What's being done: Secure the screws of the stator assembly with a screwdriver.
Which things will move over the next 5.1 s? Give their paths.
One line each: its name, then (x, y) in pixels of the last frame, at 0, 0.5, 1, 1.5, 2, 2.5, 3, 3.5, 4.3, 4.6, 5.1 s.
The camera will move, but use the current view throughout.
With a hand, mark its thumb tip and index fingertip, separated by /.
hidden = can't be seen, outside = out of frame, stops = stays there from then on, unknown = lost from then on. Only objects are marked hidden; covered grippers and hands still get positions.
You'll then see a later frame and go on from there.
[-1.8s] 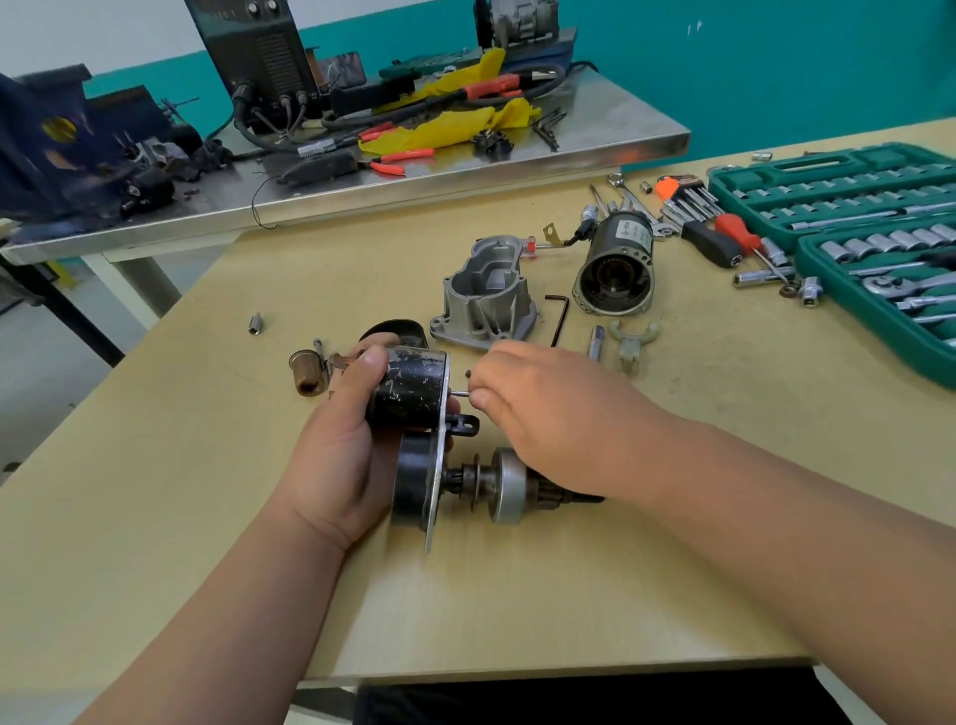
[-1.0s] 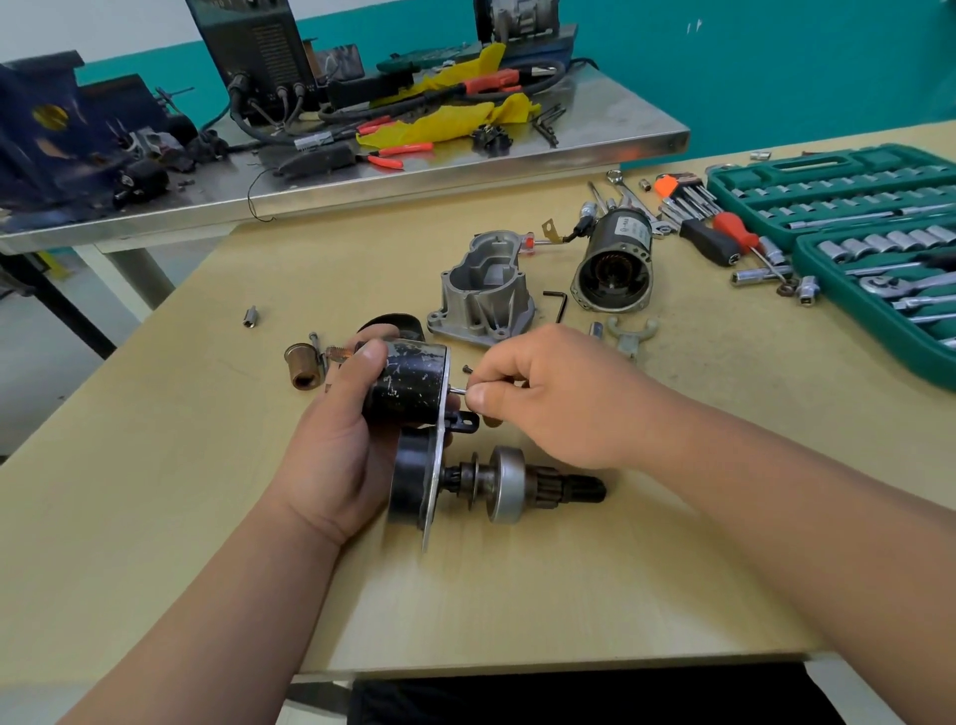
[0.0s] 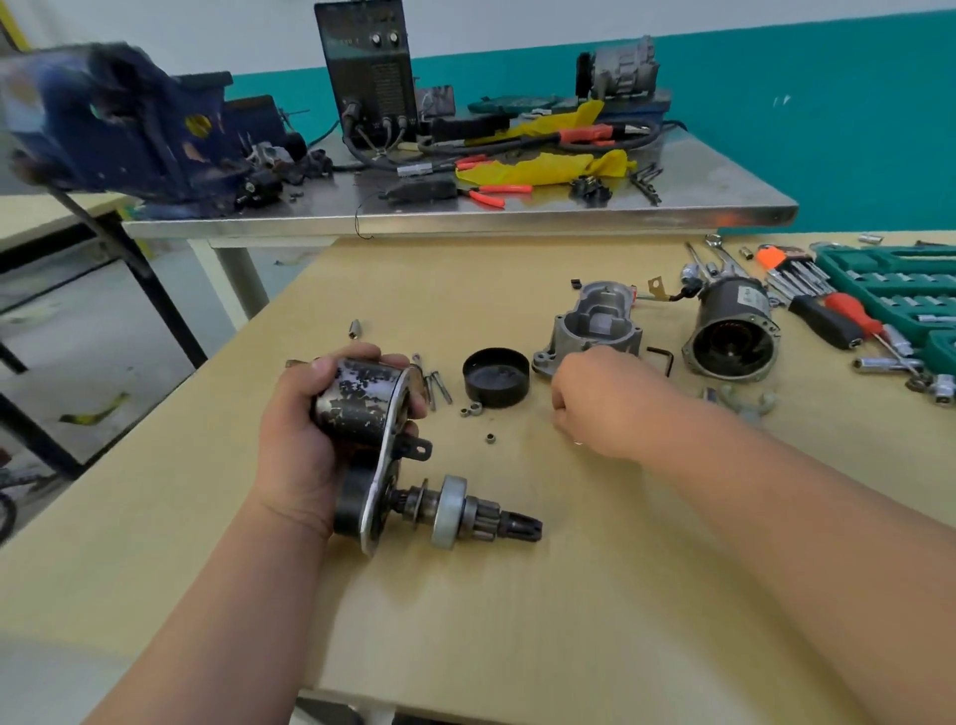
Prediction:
starter solenoid and pinion drive assembly: (384, 459) (400, 476) (404, 482) (402, 485) (404, 488) (404, 491) (404, 490) (420, 484) (446, 484) stops
long silver L-shaped key: (644, 467) (670, 481) (670, 481) (670, 481) (670, 481) (670, 481) (670, 481) (670, 481) (670, 481) (611, 472) (518, 458)
small dark screw: (533, 422) (463, 429) (436, 441) (434, 446) (439, 445) (436, 451) hidden hidden hidden (470, 445) (471, 449)
left hand: (342, 369)/(384, 357) (359, 370)/(405, 373) (366, 374)/(413, 373) (366, 372)/(414, 378) (369, 377)/(420, 381) (372, 377)/(420, 383) (373, 376)/(418, 381) (380, 374)/(422, 376) (387, 382)/(443, 383) stops
right hand: (563, 400)/(574, 418) (464, 426)/(459, 427) (437, 430)/(429, 430) (436, 437)/(431, 437) (440, 440)/(433, 443) (442, 443)/(434, 446) (444, 432)/(461, 480) (447, 435)/(442, 450) (459, 433)/(461, 454) (535, 421)/(567, 442) (512, 440)/(514, 448)

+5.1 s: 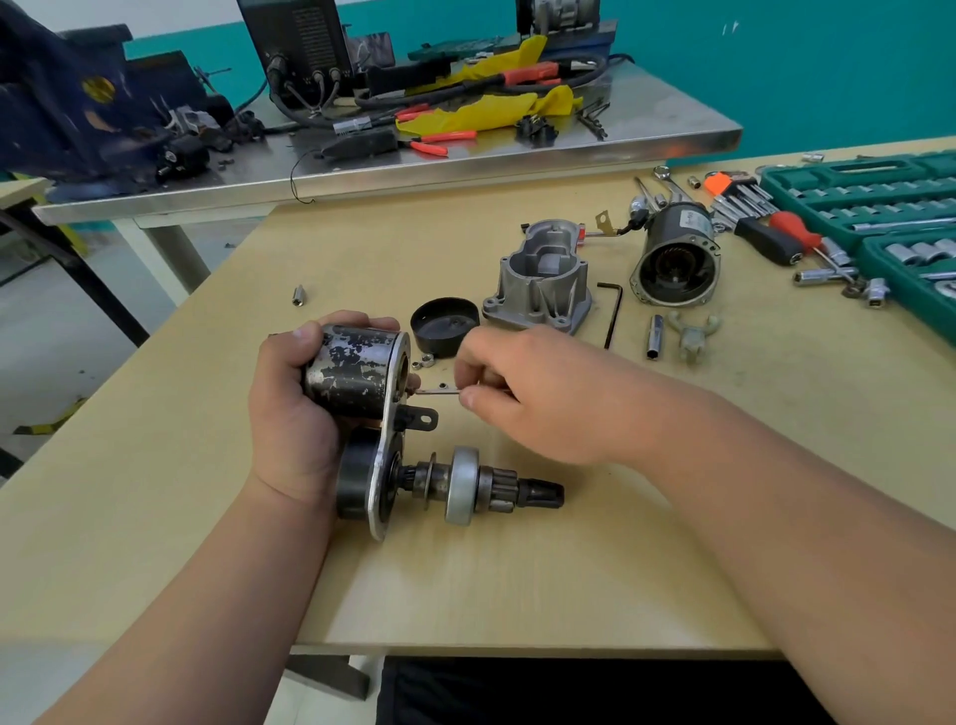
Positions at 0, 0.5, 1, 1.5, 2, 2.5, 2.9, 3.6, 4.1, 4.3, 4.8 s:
starter solenoid and pinion drive assembly: (387, 432) (387, 432) (386, 432) (387, 432) (386, 433) (386, 433) (386, 433) (390, 437) (391, 439) (410, 430) (561, 405)
long silver L-shaped key: (451, 392) (446, 397) (436, 393) (435, 396) (434, 397) (440, 403) (458, 402) (454, 403) (437, 406) (462, 394) (519, 374)
left hand: (320, 330)/(377, 327) (320, 328)/(376, 327) (322, 330)/(379, 328) (323, 330)/(378, 330) (323, 331)/(379, 330) (320, 328)/(378, 330) (320, 329)/(376, 328) (334, 326)/(384, 331) (345, 329)/(392, 331) (371, 303)/(414, 312) (502, 352)/(513, 295)
right hand: (456, 382)/(460, 389) (447, 390)/(453, 395) (442, 379)/(446, 384) (442, 378)/(452, 396) (445, 379)/(446, 393) (442, 390)/(456, 404) (438, 395)/(452, 389) (442, 395)/(449, 391) (434, 391)/(441, 415) (455, 389)/(459, 397) (598, 309)/(606, 346)

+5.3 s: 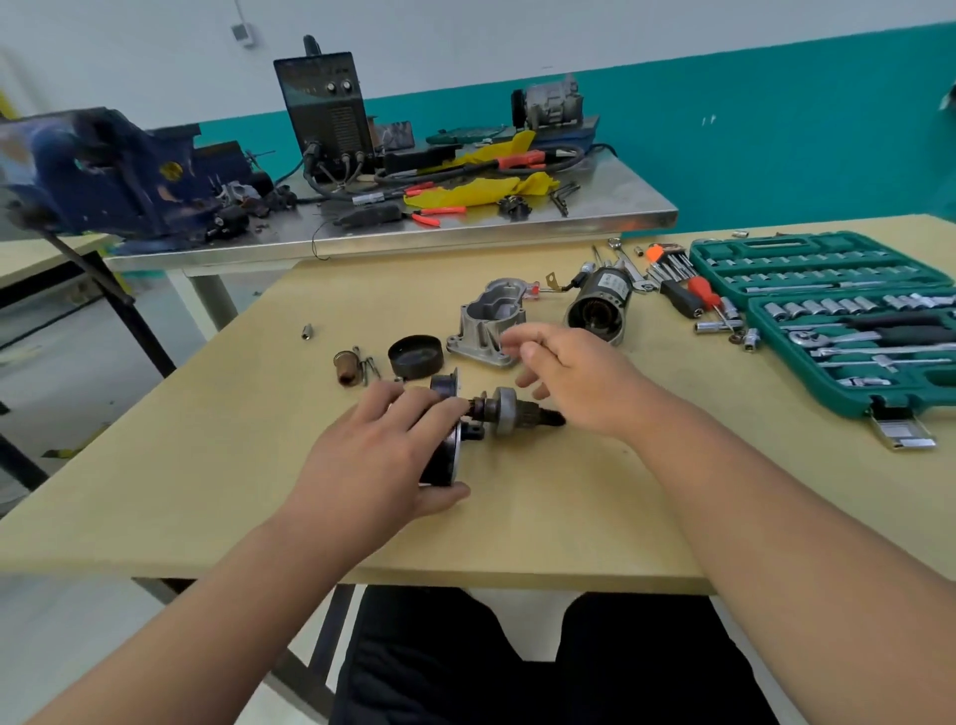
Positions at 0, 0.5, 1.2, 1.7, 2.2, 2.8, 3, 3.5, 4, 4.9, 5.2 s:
starter solenoid and pinion drive assembly: (453, 423) (445, 438) (439, 435) (439, 437) (447, 430) (425, 417) (424, 416) (426, 415) (424, 414) (416, 406) (416, 405)
long silver L-shaped key: (459, 353) (502, 326) (472, 336) (460, 355) (468, 378) (424, 393) (404, 402) (416, 372) (416, 368) (391, 379) (390, 386)
left hand: (455, 512)/(446, 421) (454, 386)/(459, 395) (459, 403)/(464, 412) (449, 403)/(444, 426) (450, 485)/(453, 418) (432, 463)/(413, 420) (432, 462)/(412, 427) (433, 463)/(408, 426) (434, 463)/(409, 424) (398, 419)/(396, 416) (396, 418)/(393, 416)
right hand: (522, 345)/(491, 344) (474, 340)/(461, 361) (455, 394)/(458, 414) (447, 422)/(445, 432) (469, 439)/(484, 453) (438, 423)/(448, 444) (439, 426)/(451, 438) (435, 415)/(462, 450) (433, 410)/(461, 448) (425, 421)/(461, 448) (425, 419)/(458, 443)

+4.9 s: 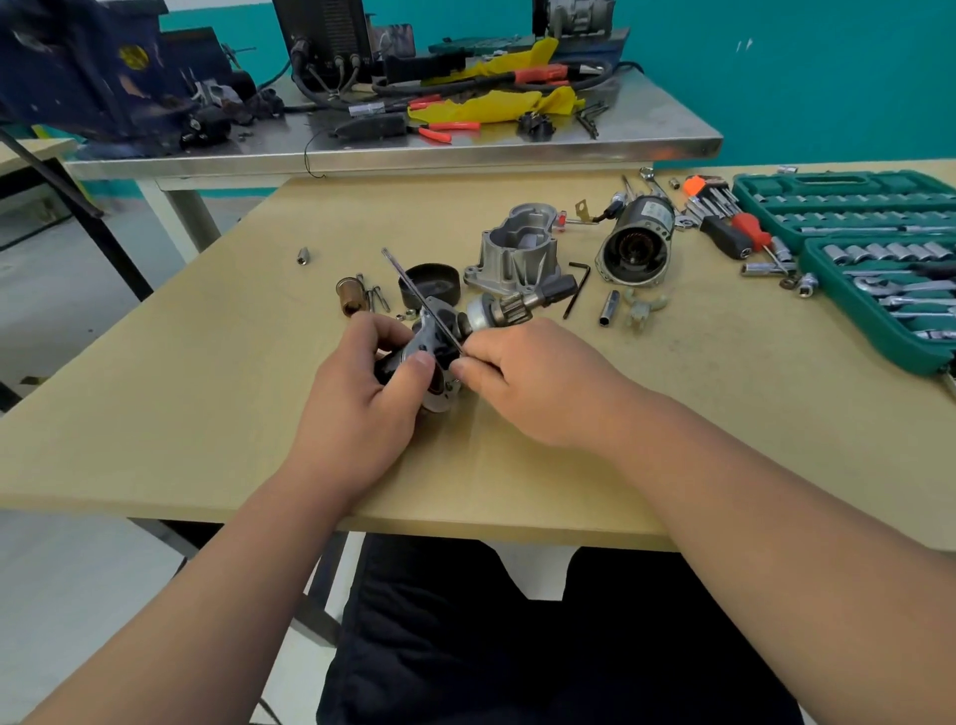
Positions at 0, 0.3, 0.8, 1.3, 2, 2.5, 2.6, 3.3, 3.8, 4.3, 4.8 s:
starter solenoid and pinion drive assembly: (436, 341) (436, 340) (436, 343) (436, 343) (435, 343) (524, 352) (536, 348) (531, 365) (531, 365) (531, 365) (521, 351)
long silver L-shaped key: (424, 302) (421, 311) (413, 314) (423, 309) (430, 307) (646, 278) (634, 276) (610, 269) (616, 260) stops
left hand: (422, 354)/(419, 351) (419, 353)/(415, 350) (420, 356)/(415, 349) (423, 358)/(416, 350) (433, 370)/(417, 359) (526, 399)/(510, 357) (536, 395)/(523, 353) (474, 283)/(472, 252) (508, 266)/(510, 266) (515, 295)/(509, 325) (507, 295)/(519, 309)
right hand: (451, 358)/(494, 390) (452, 356)/(489, 384) (449, 361)/(477, 395) (450, 351)/(479, 399) (448, 350)/(474, 402) (643, 302)/(665, 353) (646, 300)/(670, 351) (640, 267)/(664, 294) (603, 222)/(634, 194) (500, 282)/(501, 307) (559, 219)/(536, 261)

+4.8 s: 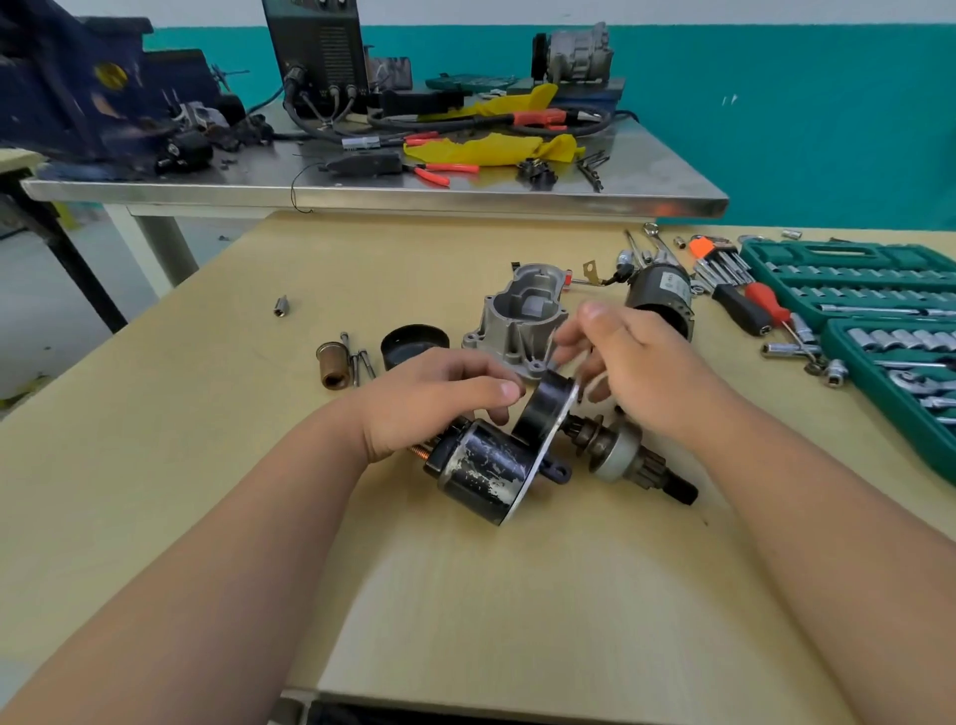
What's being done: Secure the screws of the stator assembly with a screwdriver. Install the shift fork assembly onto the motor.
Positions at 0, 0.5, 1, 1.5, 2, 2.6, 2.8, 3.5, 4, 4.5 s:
copper-coloured plunger with spring: (333, 365) (333, 365) (333, 365) (331, 343) (460, 331) (594, 296) (566, 309) (561, 343) (592, 315) (673, 275)
off-white plastic shift fork: (660, 398) (660, 398) (660, 398) (660, 398) (660, 398) (660, 398) (650, 395) (571, 273) (586, 278) (560, 285)
left hand: (520, 392)/(529, 398) (525, 412)/(539, 384) (488, 334)/(480, 342) (352, 328)/(341, 342) (444, 309)/(467, 311) (621, 311)/(612, 262) (595, 324)/(591, 281) (579, 297)/(577, 250) (570, 279)/(617, 260) (553, 263)/(579, 273)
right hand: (579, 302)/(549, 345) (587, 315)/(531, 335) (569, 348)/(547, 356) (586, 335)/(577, 351) (699, 309)/(679, 310) (623, 336)/(627, 350) (622, 414)/(617, 376) (577, 288)/(570, 248) (533, 310)/(530, 271) (620, 289)/(617, 283)

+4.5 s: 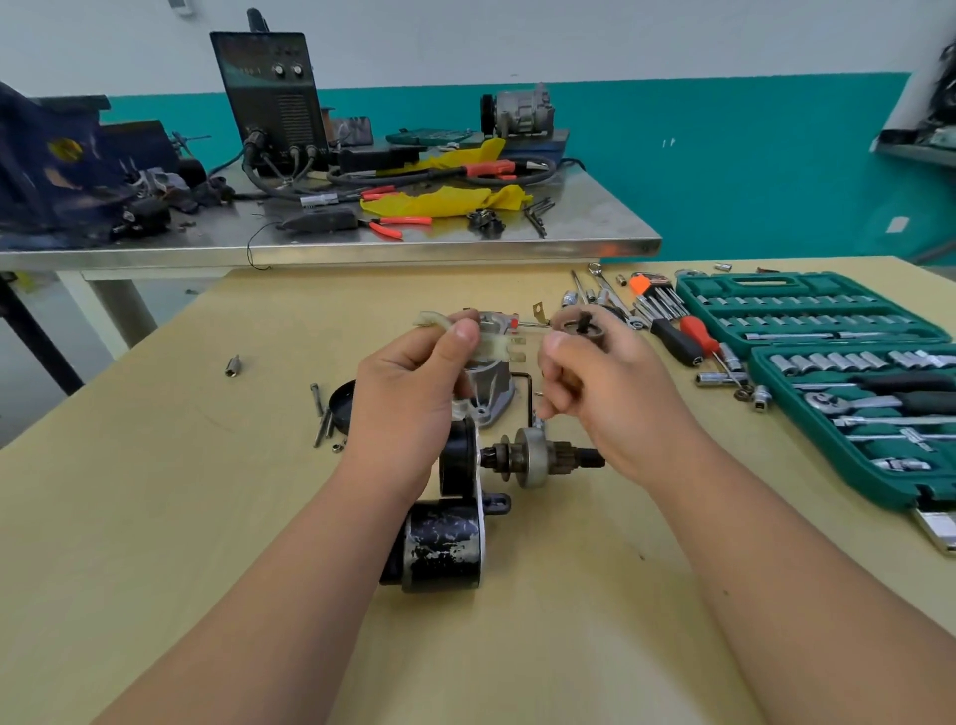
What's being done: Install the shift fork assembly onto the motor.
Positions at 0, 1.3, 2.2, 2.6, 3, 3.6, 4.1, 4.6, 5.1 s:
copper-coloured plunger with spring: (577, 329) (575, 374) (581, 367) (581, 371) (585, 354) (567, 358) (566, 367) (529, 356) (527, 352)
off-white plastic shift fork: (478, 342) (484, 346) (495, 350) (495, 354) (488, 354) (484, 361) (485, 362) (486, 340) (505, 328)
left hand: (472, 321)/(496, 330) (500, 360)/(469, 300) (491, 359)/(484, 303) (487, 369)/(491, 357) (474, 372)/(472, 370) (466, 373)/(485, 355) (472, 372)/(485, 352) (453, 342)/(453, 312) (473, 334)/(499, 295)
right hand: (537, 342)/(536, 335) (537, 332)/(528, 357) (538, 358)/(530, 326) (532, 359)/(527, 327) (536, 368)/(540, 328) (532, 378)/(517, 332) (532, 375)/(508, 336) (519, 338)/(496, 375) (525, 333)/(499, 346)

